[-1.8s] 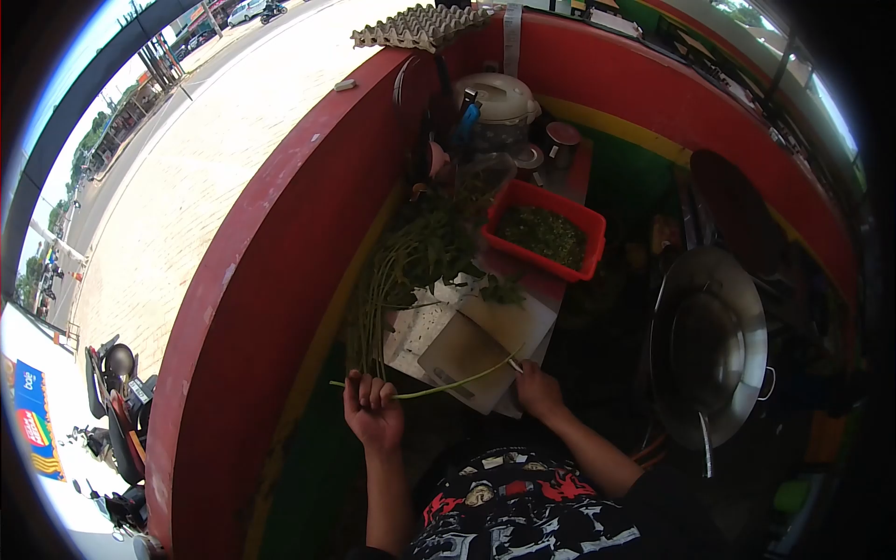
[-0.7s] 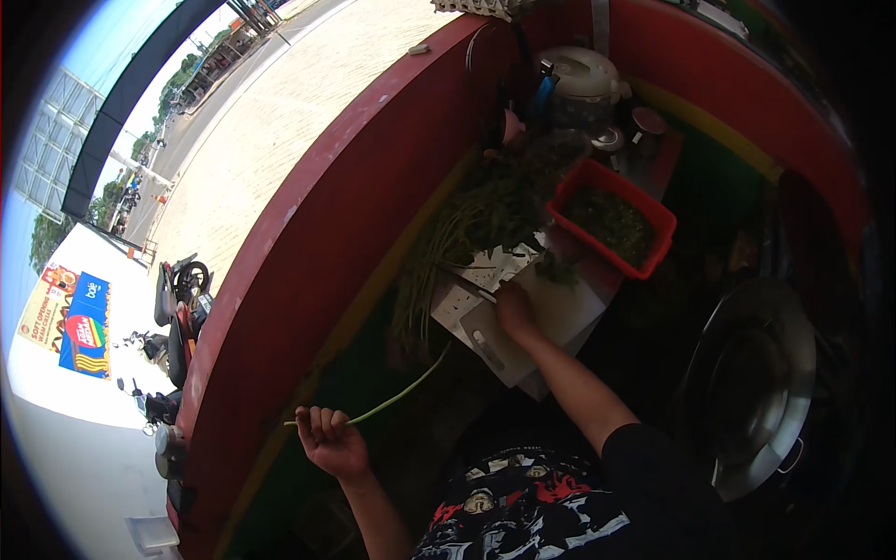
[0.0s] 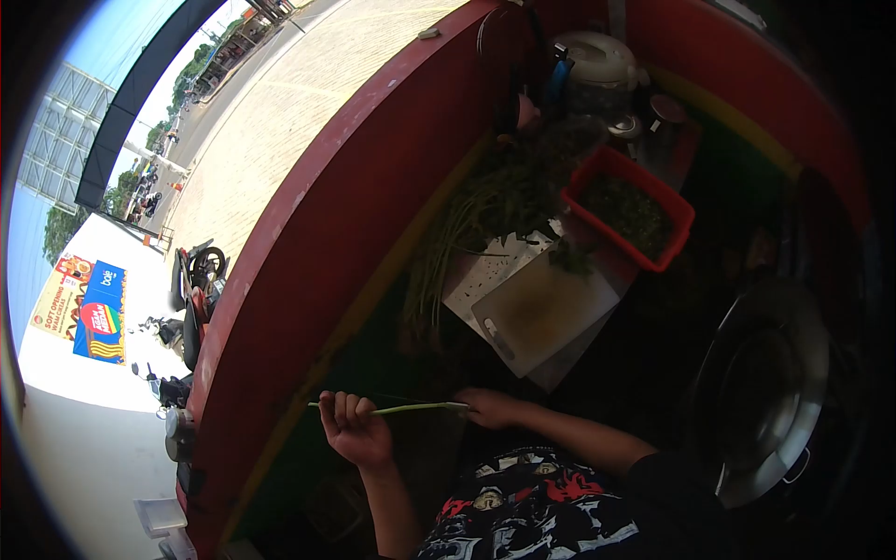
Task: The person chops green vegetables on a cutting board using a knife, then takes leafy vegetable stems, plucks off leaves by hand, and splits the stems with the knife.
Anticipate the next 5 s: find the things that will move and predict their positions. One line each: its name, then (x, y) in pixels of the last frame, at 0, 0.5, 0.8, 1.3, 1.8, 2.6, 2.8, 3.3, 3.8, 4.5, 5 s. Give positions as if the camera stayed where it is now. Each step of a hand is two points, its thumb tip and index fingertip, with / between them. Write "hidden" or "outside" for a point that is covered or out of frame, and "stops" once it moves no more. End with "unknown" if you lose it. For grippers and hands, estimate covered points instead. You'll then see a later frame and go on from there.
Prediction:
kitchen knife: (420, 399) (526, 334) (525, 335) (502, 367) (539, 365) (596, 289) (649, 290) (613, 387) (625, 379) (594, 387) (536, 356)
long green vegetable stem: (399, 409) (443, 396) (464, 384) (490, 395) (482, 365) (530, 374) (529, 362) (450, 322) (471, 359) (482, 336) (478, 336)
left hand: (321, 400)/(323, 395) (348, 379)/(350, 375) (373, 373)/(382, 368) (486, 403)/(490, 397) (471, 378)/(480, 370) (519, 384)/(520, 377) (508, 372)/(510, 362) (479, 333)/(485, 322) (473, 346)/(473, 340) (472, 343)/(476, 335) (470, 340)/(478, 331)
right hand: (462, 411)/(461, 403) (536, 386)/(533, 387) (542, 389)/(541, 390) (517, 397)/(523, 398) (528, 374)/(540, 379) (559, 354)/(577, 357) (601, 345)/(617, 349) (612, 421)/(621, 428) (625, 415)/(632, 422) (598, 417)/(607, 419) (547, 384)/(555, 383)

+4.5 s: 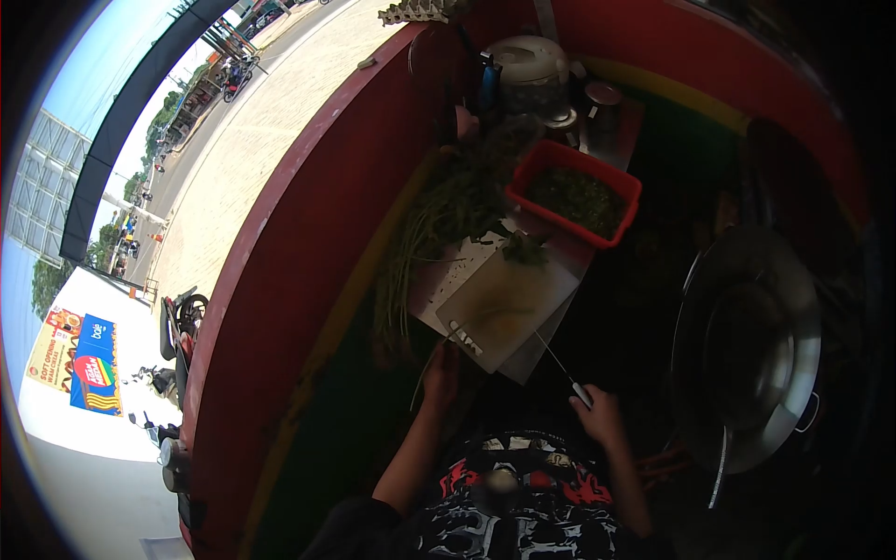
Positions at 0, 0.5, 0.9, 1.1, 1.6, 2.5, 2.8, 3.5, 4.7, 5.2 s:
kitchen knife: (563, 368) (500, 347) (492, 342) (492, 338) (494, 340) (518, 332) (506, 334) (497, 338) (500, 335) (505, 296)
long green vegetable stem: (448, 337) (444, 337) (437, 336) (433, 335) (434, 334) (445, 313) (455, 320) (458, 328) (444, 323) (468, 332)
left hand: (438, 345)/(442, 338) (435, 341)/(444, 333) (428, 336)/(436, 331) (429, 333)/(436, 331) (429, 332)/(438, 333) (438, 307)/(442, 303) (457, 312)/(461, 309) (457, 328)/(459, 322) (444, 316)/(449, 316) (464, 326)/(480, 328)
right hand: (572, 397)/(583, 399) (514, 372)/(523, 370) (504, 372)/(513, 365) (503, 371)/(515, 360) (503, 370)/(518, 372) (527, 363)/(541, 373) (520, 362)/(536, 370) (509, 362)/(525, 365) (511, 361)/(524, 366) (497, 340)/(506, 347)

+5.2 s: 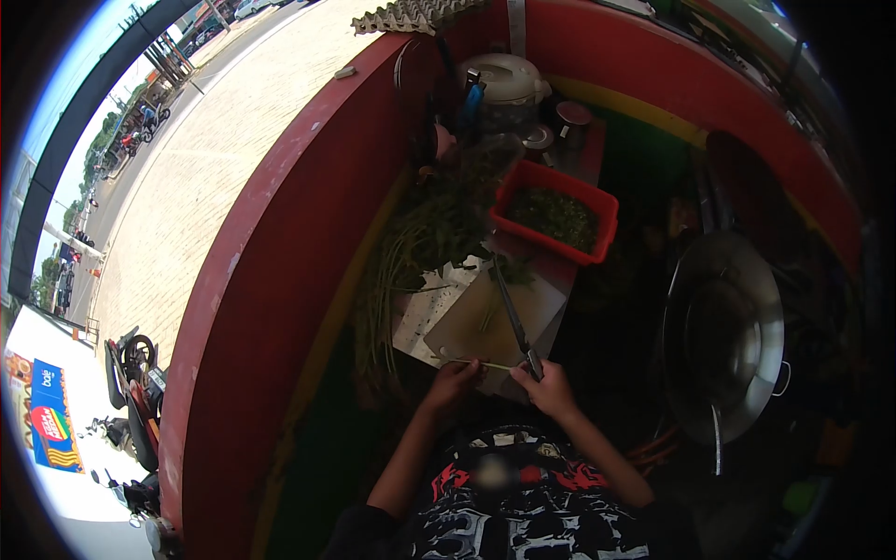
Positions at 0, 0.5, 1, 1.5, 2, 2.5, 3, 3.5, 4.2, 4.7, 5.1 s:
kitchen knife: (515, 322) (529, 322) (495, 320) (473, 341) (473, 350) (475, 350) (466, 354) (461, 362) (473, 359) (473, 361) (463, 361)
long green vegetable stem: (479, 363) (492, 364) (468, 342) (460, 347) (462, 352) (467, 355) (463, 356) (466, 369) (481, 368) stops
left hand: (473, 357)/(485, 356) (472, 353)/(471, 331) (463, 346)/(467, 337) (458, 349)/(461, 340) (458, 353)/(462, 345) (464, 351)/(469, 347) (458, 354)/(458, 341) (464, 368)/(457, 329) (473, 365)/(476, 360) (469, 368)/(470, 360) (470, 372)/(470, 347)
right hand: (514, 367)/(521, 373) (527, 361)/(535, 363) (511, 364)/(507, 372) (503, 388)/(501, 394) (506, 397)/(508, 402) (507, 395)/(517, 406) (498, 397)/(510, 404) (495, 409)/(510, 416) (507, 407)/(516, 415) (511, 412)/(517, 416) (503, 411)/(511, 411)

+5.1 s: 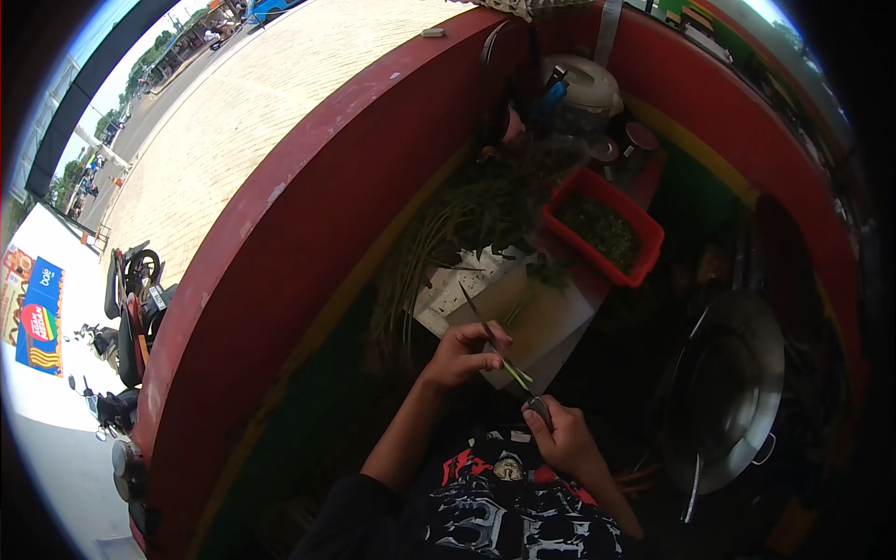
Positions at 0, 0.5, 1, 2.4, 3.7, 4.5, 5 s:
long green vegetable stem: (511, 368) (513, 361) (516, 360) (529, 377) stops
left hand: (502, 363)/(508, 338) (507, 358)/(513, 308) (489, 343)/(499, 342) (511, 369)/(513, 363) (512, 365)/(519, 352) (504, 358)/(507, 353) (503, 360)/(504, 352)

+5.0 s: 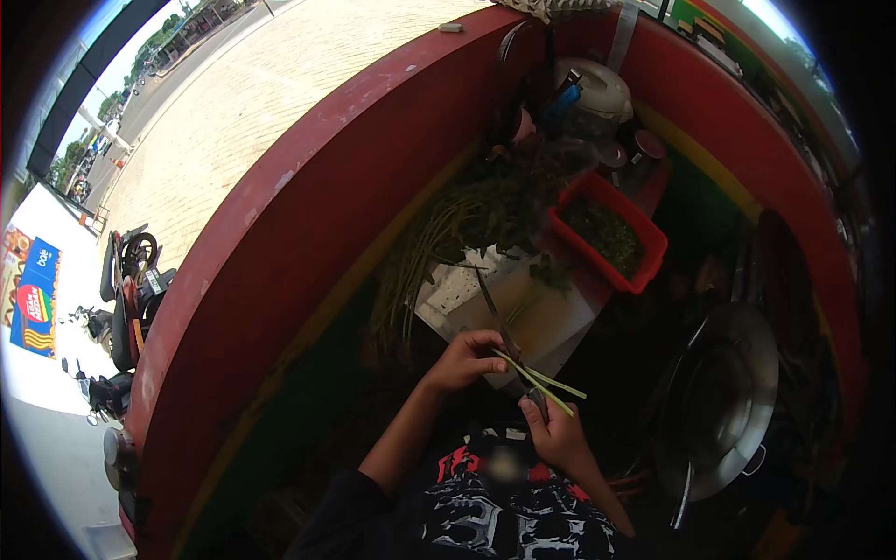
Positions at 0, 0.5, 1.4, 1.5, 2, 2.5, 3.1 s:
kitchen knife: (507, 340) (507, 342) (492, 345) (492, 345) (494, 339) (490, 335) (496, 323)
long green vegetable stem: (535, 377) (538, 385) (528, 391) (525, 392) (534, 387) (516, 367) (536, 355)
left hand: (508, 361)/(509, 353) (505, 363)/(512, 358) (491, 356)/(497, 356) (492, 359)/(497, 357) (493, 362)/(499, 360) (478, 338)/(490, 334) (487, 337)/(496, 335)
right hand: (526, 398)/(527, 398) (524, 399)/(525, 396) (513, 400)/(517, 399) (512, 401)/(517, 402) (510, 396)/(514, 396) (505, 386)/(513, 394) (517, 367)/(518, 381)

